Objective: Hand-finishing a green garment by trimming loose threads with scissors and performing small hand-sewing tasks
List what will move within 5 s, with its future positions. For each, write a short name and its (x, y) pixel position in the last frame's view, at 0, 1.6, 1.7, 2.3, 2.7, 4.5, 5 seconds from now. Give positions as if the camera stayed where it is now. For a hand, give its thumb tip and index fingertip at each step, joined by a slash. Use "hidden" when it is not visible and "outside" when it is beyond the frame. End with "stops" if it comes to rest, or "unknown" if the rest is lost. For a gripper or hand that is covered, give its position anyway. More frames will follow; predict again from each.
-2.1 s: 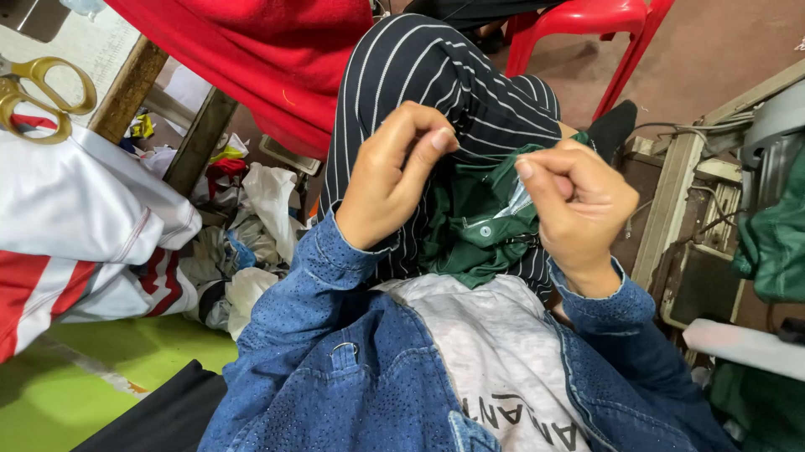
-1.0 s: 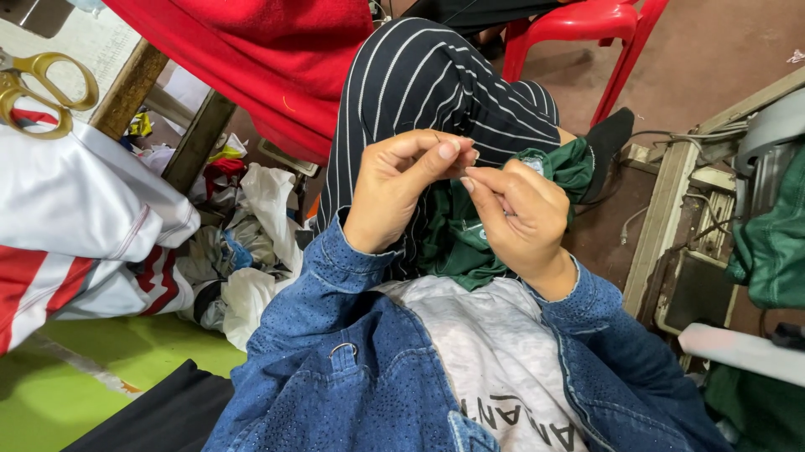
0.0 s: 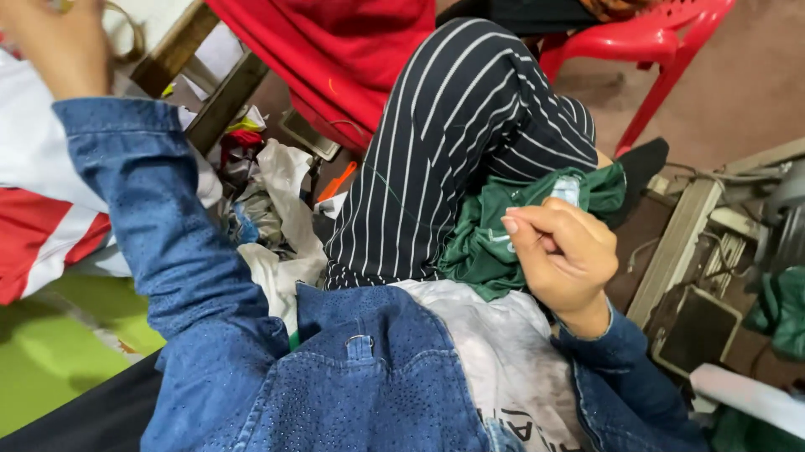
gold-handled scissors: (116, 31) (453, 229) (513, 188) (587, 191) (570, 198) (568, 215) (631, 213)
needle with green thread: (415, 226) hidden hidden (389, 170) (388, 156) hidden hidden
left hand: outside (469, 245)/(456, 177) (524, 247)/(526, 178) (369, 133)/(348, 167) (372, 106)/(372, 130) unknown
right hand: (510, 214)/(513, 213) (490, 239)/(485, 218) (517, 261)/(513, 216) (566, 244)/(560, 216) (554, 250)/(548, 211) (566, 258)/(534, 250) (611, 254)/(603, 251)

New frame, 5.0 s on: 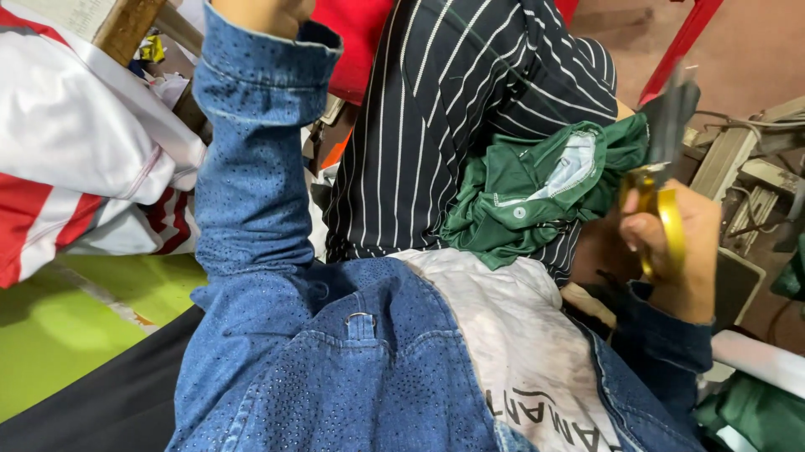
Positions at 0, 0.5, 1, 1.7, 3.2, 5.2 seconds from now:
gold-handled scissors: (654, 176) (605, 179) (590, 177) (548, 178) (560, 172) hidden
needle with green thread: hidden hidden (560, 75) (541, 77) (516, 74) (543, 148)
right hand: (629, 222)/(621, 218) (584, 225)/(579, 219) (564, 214)/(564, 217) (543, 230)/(527, 222) (541, 212)/(538, 228) unknown

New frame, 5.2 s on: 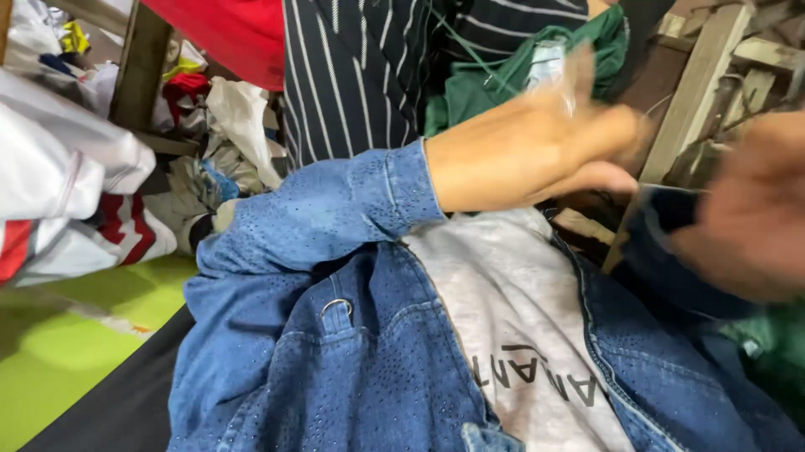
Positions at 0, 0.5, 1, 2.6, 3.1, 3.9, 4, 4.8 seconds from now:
green buttoned shirt: (522, 75) (522, 75) (566, 101) (537, 148) (538, 93) (539, 99) (549, 103) (613, 84)
needle with green thread: (484, 69) hidden hidden hidden hidden outside outside outside
left hand: (618, 195)/(607, 131) (75, 94)/(158, 229) (542, 65)/(536, 10) outside (585, 173)/(578, 167) (571, 132)/(576, 79) (534, 148)/(537, 122) (547, 125)/(558, 75)

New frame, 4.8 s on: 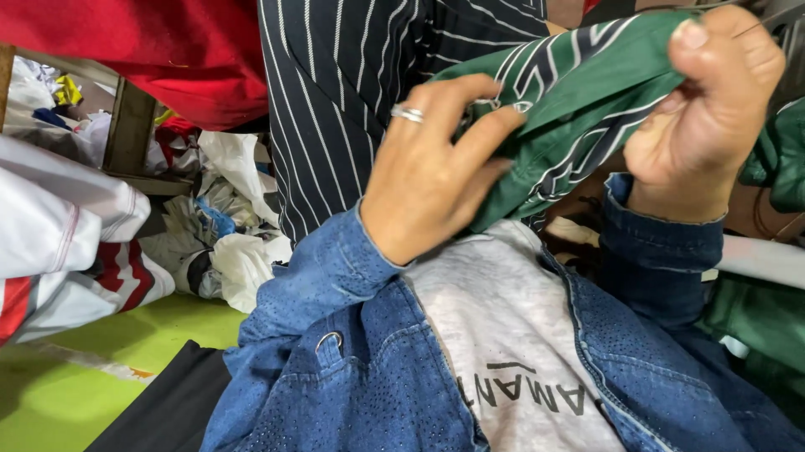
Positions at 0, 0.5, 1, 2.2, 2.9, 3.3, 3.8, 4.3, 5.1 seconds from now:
green buttoned shirt: (560, 113) (516, 128) (515, 126) (511, 134) (512, 95) (513, 97) (508, 128) (509, 119) (547, 99)
needle with green thread: (761, 25) hidden hidden hidden hidden hidden hidden hidden (774, 1)
left hand: (507, 152)/(508, 109) (502, 85)/(505, 92) (508, 100)/(509, 96) (507, 114)/(507, 109) (510, 117)/(507, 114) (520, 124)/(512, 117) (503, 108)/(508, 116) (533, 136)/(518, 144) (514, 166)/(507, 172)
right hand: (682, 35)/(696, 71) (559, 70)/(569, 75) (513, 111)/(532, 128) (512, 117)/(545, 145) (520, 103)/(520, 140) (531, 105)/(532, 138) (516, 113)/(521, 133) (585, 57)/(588, 51) (712, 3)/(691, 21)

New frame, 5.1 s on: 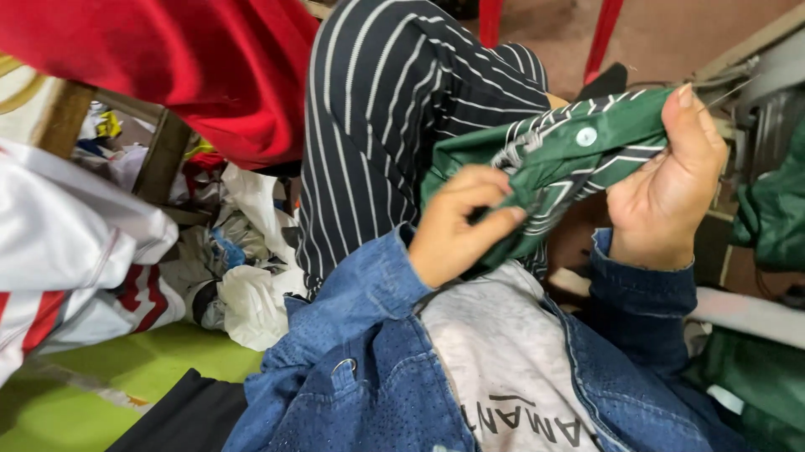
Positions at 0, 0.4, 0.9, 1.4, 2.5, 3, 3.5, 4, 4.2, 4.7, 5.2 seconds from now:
green buttoned shirt: (547, 157) (542, 174) (545, 173) (538, 175) (515, 177) (515, 181) (510, 188) (503, 187) (500, 187) (498, 182) (498, 195)
needle with green thread: (727, 93) (719, 99) (727, 109) (719, 118) hidden hidden hidden hidden hidden hidden hidden
left hand: (519, 211)/(512, 216) (541, 251)/(510, 269) (511, 199)/(510, 186) (544, 224)/(556, 206) (485, 157)/(480, 160) (481, 152)/(480, 153) (475, 182)/(498, 176) (481, 188)/(490, 166) (483, 193)/(494, 170) (483, 187)/(497, 165) (476, 188)/(491, 172)
right hand: (679, 91)/(664, 103) (670, 98)/(665, 121) (683, 107)/(674, 125) (673, 117)/(663, 138) (619, 134)/(620, 153) (624, 139)/(627, 158) (579, 156)/(586, 170) (531, 176)/(530, 163) (538, 172)/(529, 175) (532, 184)/(536, 167) (529, 190)/(531, 177)

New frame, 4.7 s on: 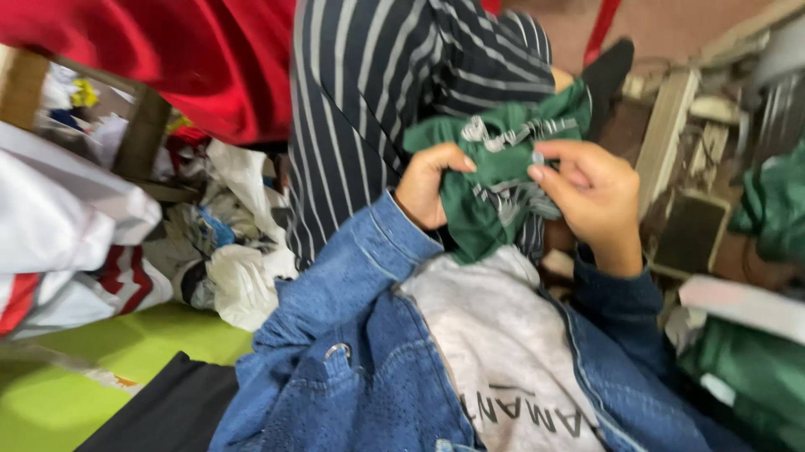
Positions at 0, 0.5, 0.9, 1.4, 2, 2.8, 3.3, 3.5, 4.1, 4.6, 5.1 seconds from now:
green buttoned shirt: (501, 163) (499, 177) (507, 173) (521, 165) (521, 164) (519, 166) (524, 168) (524, 168) (515, 162) (520, 181) (509, 182)
left hand: (485, 169)/(501, 146) (477, 170)/(492, 152) (469, 170)/(501, 155) (492, 148)/(489, 118) (501, 146)/(499, 124) (492, 140)/(490, 132) (498, 143)/(498, 129) (496, 145)/(499, 129) (485, 149)/(478, 125) (489, 167)/(499, 153) (485, 172)/(489, 178)
right hand: (535, 166)/(541, 148) (533, 172)/(536, 159) (574, 157)/(572, 165) (625, 142)/(644, 153) (635, 138)/(640, 154) (589, 161)/(591, 139) (603, 153)/(598, 142) (603, 149)/(595, 138) (590, 144)/(591, 127) (601, 170)/(602, 175) (583, 176)/(583, 186)

